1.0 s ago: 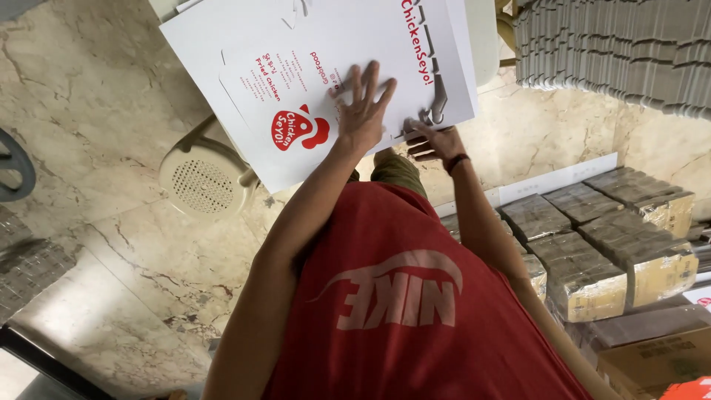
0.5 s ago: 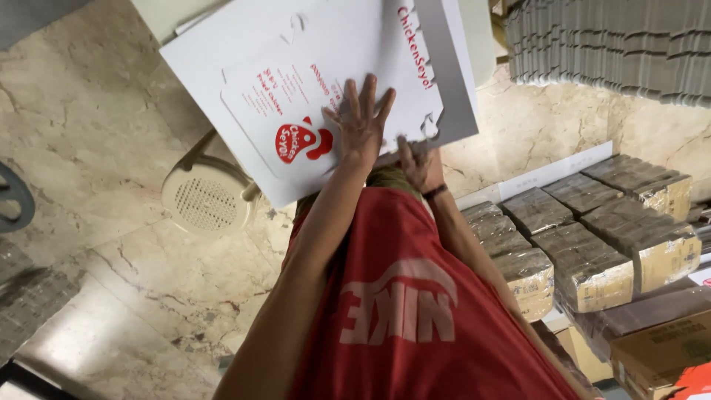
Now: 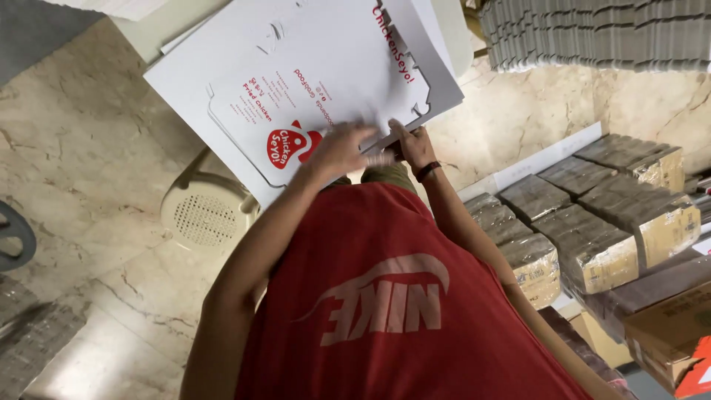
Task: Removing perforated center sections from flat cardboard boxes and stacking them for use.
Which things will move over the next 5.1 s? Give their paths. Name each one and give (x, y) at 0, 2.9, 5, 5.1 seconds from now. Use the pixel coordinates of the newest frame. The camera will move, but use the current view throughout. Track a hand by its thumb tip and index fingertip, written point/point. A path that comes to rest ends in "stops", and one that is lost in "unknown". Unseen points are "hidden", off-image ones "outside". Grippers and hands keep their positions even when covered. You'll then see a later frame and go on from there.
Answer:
printed cardboard box blank: (317, 94) (303, 98) (285, 67) (306, 79)
white cardboard border frame: (309, 89) (303, 85) (266, 87) (288, 98)
left hand: (385, 147)/(380, 131) (364, 151)/(361, 116) (238, 177)/(194, 169) (242, 189)/(202, 183)

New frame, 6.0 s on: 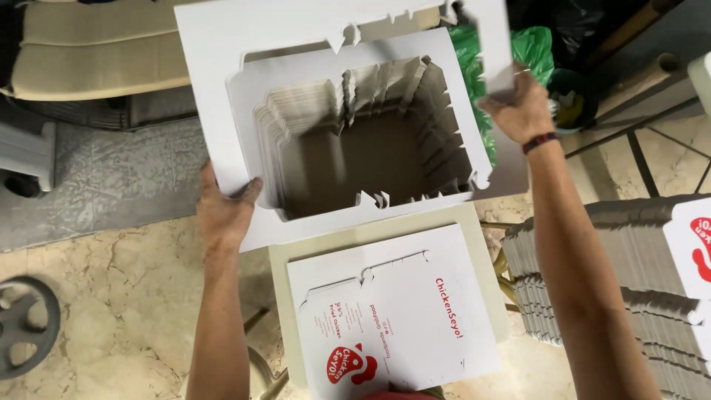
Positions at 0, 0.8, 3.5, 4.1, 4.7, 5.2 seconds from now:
printed cardboard box blank: (383, 322) (383, 322) (383, 322) (383, 322) (382, 327) (382, 338)
white cardboard border frame: (350, 111) (353, 137) hidden (355, 138) stops
left hand: (263, 182)/(220, 161) (288, 242)/(288, 223) outside/(287, 390) (323, 391)/(300, 374) (336, 365)/(304, 352) (309, 372)/(305, 343)
right hand: (475, 113)/(499, 77) (452, 209)/(458, 198) outside (505, 346)/(508, 331) (448, 340)/(461, 329) (458, 336)/(456, 337)

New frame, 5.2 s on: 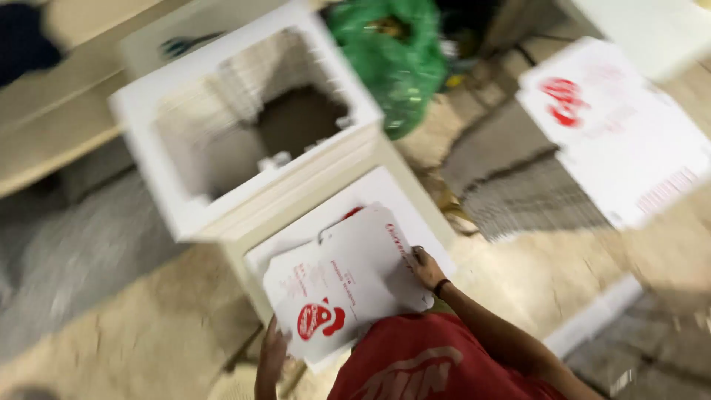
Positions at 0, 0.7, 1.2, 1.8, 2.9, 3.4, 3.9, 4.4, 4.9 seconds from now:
printed cardboard box blank: (347, 283) (686, 107) (615, 120) (580, 141) stops
perforated printed cardboard sheet: (333, 250) (333, 250) (333, 250) (333, 250) (351, 260) (350, 260) stops
left hand: (292, 335)/(282, 314) (565, 54)/(581, 31) (538, 59)/(529, 63) (439, 176)/(431, 160) (273, 255)/(262, 247) (268, 254)/(262, 248) (269, 253)/(261, 248) (263, 251)/(256, 244) (258, 250)/(258, 244)
right hand: (407, 255)/(409, 258) (703, 194)/(704, 200) (710, 145)/(710, 140) (656, 182)/(660, 184) (451, 263)/(458, 262) stops

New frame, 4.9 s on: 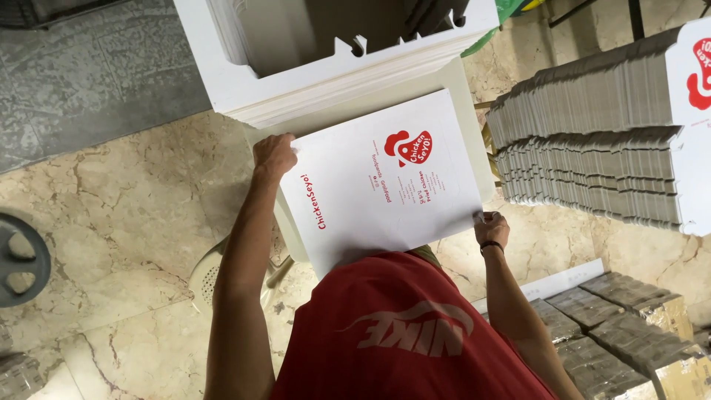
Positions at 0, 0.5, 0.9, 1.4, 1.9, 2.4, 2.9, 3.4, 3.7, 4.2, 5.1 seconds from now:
perforated printed cardboard sheet: (380, 180) (378, 177) (373, 193) (380, 206) (389, 192) (385, 188) (388, 194) (385, 198) (385, 185) (386, 191) (396, 192)
left hand: (294, 148)/(293, 141) (270, 143)/(288, 151) (295, 238)/(289, 228) (310, 254)/(291, 229) (442, 199)/(407, 168) (432, 191)/(423, 159) (438, 202)/(431, 154) (421, 196)/(422, 164) (423, 204)/(430, 166) (403, 242)/(424, 200) (401, 236)/(430, 201)
right hand: (477, 212)/(484, 215) (475, 215)/(482, 216) (476, 218)/(485, 215) (465, 228)/(463, 233) (468, 214)/(467, 214) (479, 206)/(467, 196) (438, 135)/(448, 147) (429, 159)/(439, 166) (497, 146)/(495, 143) (451, 231)/(441, 234) (445, 247)/(437, 243)

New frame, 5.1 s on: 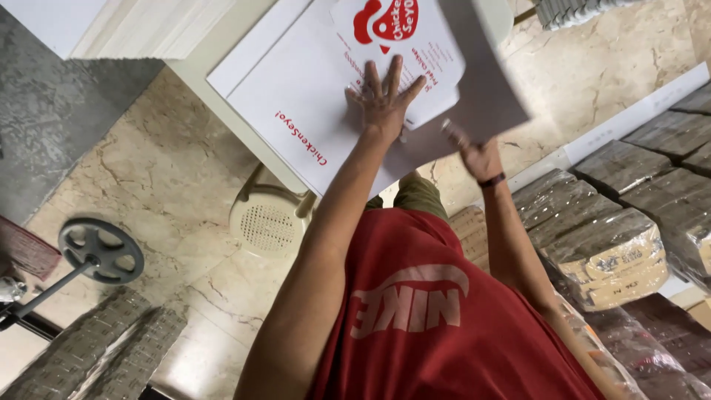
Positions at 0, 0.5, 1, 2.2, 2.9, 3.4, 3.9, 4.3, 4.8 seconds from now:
perforated printed cardboard sheet: (372, 83) (368, 87) (369, 89) (383, 96) (362, 94) (382, 93) (390, 121) (378, 127) (377, 125)
left hand: (399, 135)/(423, 78) (384, 133)/(411, 91) (367, 132)/(405, 88) (361, 167)/(380, 131) (331, 161)/(336, 100) (319, 83)/(292, 51) (337, 165)/(322, 155) (402, 195)/(400, 191) (367, 199)/(364, 193)
right hand: (449, 133)/(443, 130) (409, 128)/(414, 143) (417, 167)/(404, 154) (393, 170)/(395, 163) (350, 220)/(344, 202) (367, 204)/(379, 199) (458, 176)/(462, 170) (547, 42)/(561, 18) (463, 135)/(473, 123)

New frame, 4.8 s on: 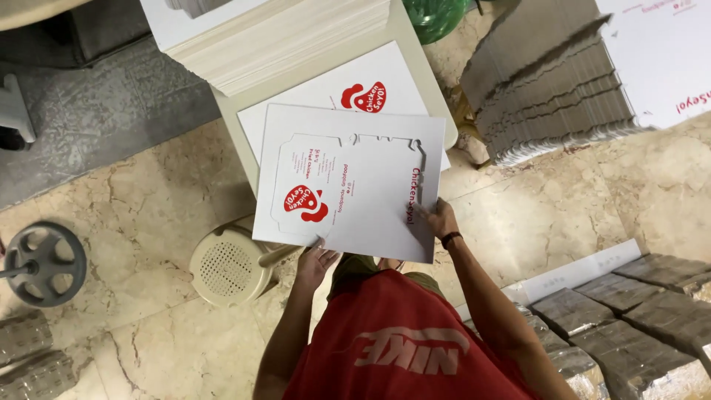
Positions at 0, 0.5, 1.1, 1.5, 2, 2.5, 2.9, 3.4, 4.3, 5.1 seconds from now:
perforated printed cardboard sheet: (350, 183) (333, 161) (326, 146) (317, 144) (323, 145) (324, 147) (318, 145) (327, 151) (326, 145) (328, 156)
left hand: (324, 241)/(324, 239) (369, 224)/(372, 222) (412, 168)/(398, 132) (402, 166)/(393, 138) (410, 184)/(396, 138) (400, 185)/(396, 142) (381, 178)/(398, 141) (380, 188)/(395, 154) (359, 175)/(389, 153) (346, 200)/(360, 162)
right hand: (413, 208)/(424, 204) (415, 181)/(427, 183) (408, 165)/(427, 167) (422, 161)/(428, 180) (416, 173)/(417, 192) (406, 174)/(408, 188) (400, 181)/(413, 198) (400, 175)/(400, 187) (386, 180)/(384, 196) (354, 199)/(357, 218)

